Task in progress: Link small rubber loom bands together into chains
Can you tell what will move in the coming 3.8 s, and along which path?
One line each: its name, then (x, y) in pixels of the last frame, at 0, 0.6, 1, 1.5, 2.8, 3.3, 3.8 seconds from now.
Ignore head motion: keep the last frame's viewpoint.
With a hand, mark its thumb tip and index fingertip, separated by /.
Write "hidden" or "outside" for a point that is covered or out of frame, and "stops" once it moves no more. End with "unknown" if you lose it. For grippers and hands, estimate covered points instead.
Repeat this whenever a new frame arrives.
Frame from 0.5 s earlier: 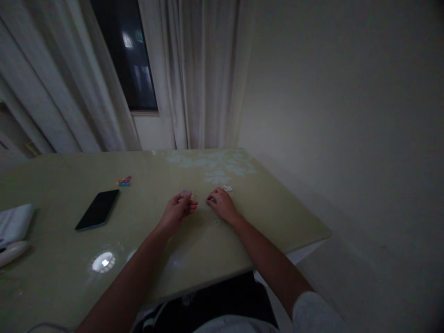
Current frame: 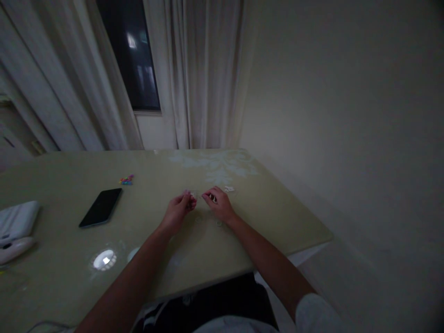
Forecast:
left hand: (191, 191)/(194, 194) (198, 197)/(198, 197) (198, 196)/(198, 197) (198, 196)/(199, 197) (192, 194)/(193, 194) (194, 194)/(196, 195) (199, 198)/(198, 198)
right hand: (203, 196)/(202, 198) (202, 195)/(202, 199) (202, 195)/(202, 198) (203, 195)/(202, 198) (215, 197)/(217, 191) (213, 198)/(215, 194) (215, 196)/(215, 195)

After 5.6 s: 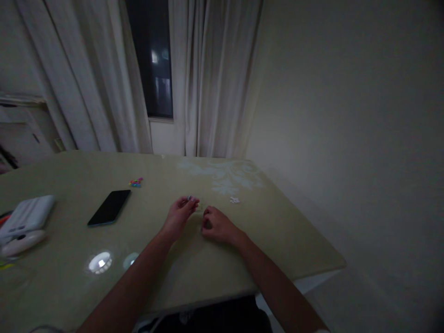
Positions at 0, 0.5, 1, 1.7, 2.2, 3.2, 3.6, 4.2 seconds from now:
bunch of pastel loom bands: (191, 199) (204, 211) (201, 207) (202, 207) (206, 210) (202, 209) (201, 212) (206, 216)
left hand: (194, 198)/(195, 198) (206, 206)/(208, 207) (205, 205)/(206, 206) (205, 207)/(206, 208) (207, 207)/(208, 207) (208, 208)/(205, 214) (205, 211)/(205, 216) (212, 215)/(210, 223)
right hand: (202, 231)/(203, 229) (208, 210)/(209, 210) (216, 201)/(216, 203) (214, 206)/(213, 207) (210, 208)/(210, 210) (216, 231)/(216, 230) (218, 233)/(215, 229) (211, 220)/(213, 220)

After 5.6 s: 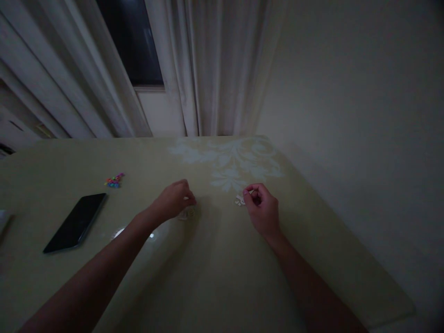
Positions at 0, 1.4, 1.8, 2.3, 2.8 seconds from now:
clear plastic compartment box: (185, 212) (186, 209) (202, 229) (199, 234) (220, 214)
clear lid with white rabbit print: (241, 201) (242, 199) (210, 222) (201, 229) (221, 208)
bunch of pastel loom bands: (189, 203) hidden (205, 230) hidden hidden
left hand: (194, 200)/(191, 200) (193, 199)/(191, 198) (199, 240)/(199, 203) (199, 241)/(206, 220) (203, 228)/(203, 208)
right hand: (244, 191)/(245, 193) (239, 204)/(241, 194) (214, 231)/(210, 210) (202, 243)/(195, 224) (223, 212)/(218, 203)

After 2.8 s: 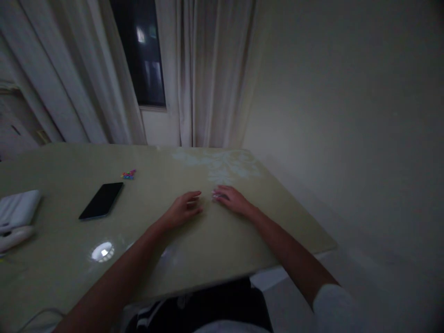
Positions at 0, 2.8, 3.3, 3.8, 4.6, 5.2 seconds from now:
clear plastic compartment box: (216, 196) (247, 183) (247, 183) (247, 183) (199, 215) (211, 221)
clear lid with white rabbit print: (216, 193) (248, 180) (248, 180) (248, 180) (200, 211) (211, 217)

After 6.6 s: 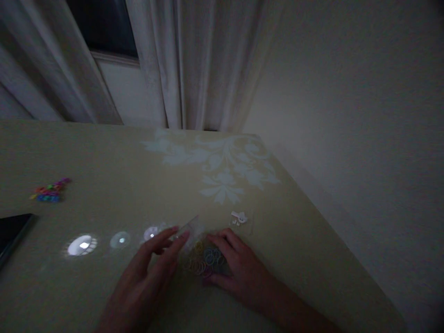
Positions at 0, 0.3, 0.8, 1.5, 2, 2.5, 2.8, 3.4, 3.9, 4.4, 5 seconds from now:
clear plastic compartment box: (186, 236) (167, 228) stops
bunch of pastel loom bands: (207, 259) (203, 259) (210, 260) (203, 257) (203, 255) (202, 258) (198, 253) (201, 263) (201, 253) (200, 255) (203, 257)
left hand: (169, 259)/(184, 237) (159, 239)/(152, 209) (188, 273)/(203, 251) (179, 271)/(193, 254) (199, 259)/(206, 253) (188, 281)/(198, 244) (197, 257)/(203, 254) (189, 274)/(197, 255) (176, 269)/(193, 254) (193, 263)/(201, 246) (170, 271)/(192, 254)
right hand: (202, 283)/(204, 238) (197, 286)/(197, 241) (210, 277)/(207, 239) (214, 265)/(206, 242) (206, 258)/(198, 256) (200, 278)/(196, 243) (200, 256)/(192, 256) (197, 278)/(193, 250) (207, 254)/(198, 245) (201, 262)/(193, 252) (208, 256)/(199, 244)

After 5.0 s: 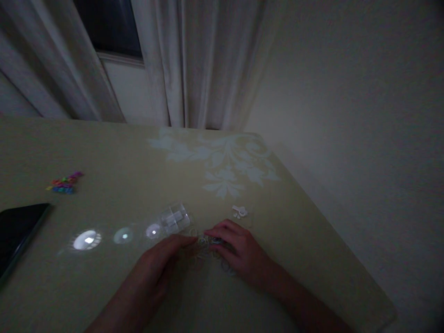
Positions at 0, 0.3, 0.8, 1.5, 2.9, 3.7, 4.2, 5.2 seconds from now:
bunch of pastel loom bands: (207, 246) (206, 247) (204, 248) (209, 252) (202, 255) (204, 254) (204, 247) (215, 249)
left hand: (176, 258)/(196, 243) (181, 268)/(196, 244) (200, 250)/(207, 244) (184, 274)/(201, 247) (197, 261)/(206, 245) (185, 266)/(196, 241) (194, 250)/(203, 243) (204, 267)/(210, 240)
right hand: (211, 244)/(202, 234) (215, 246)/(212, 233) (204, 251)/(199, 248) (217, 273)/(215, 244) (203, 261)/(198, 250) (211, 263)/(205, 231) (210, 244)/(202, 243) (217, 259)/(212, 234)

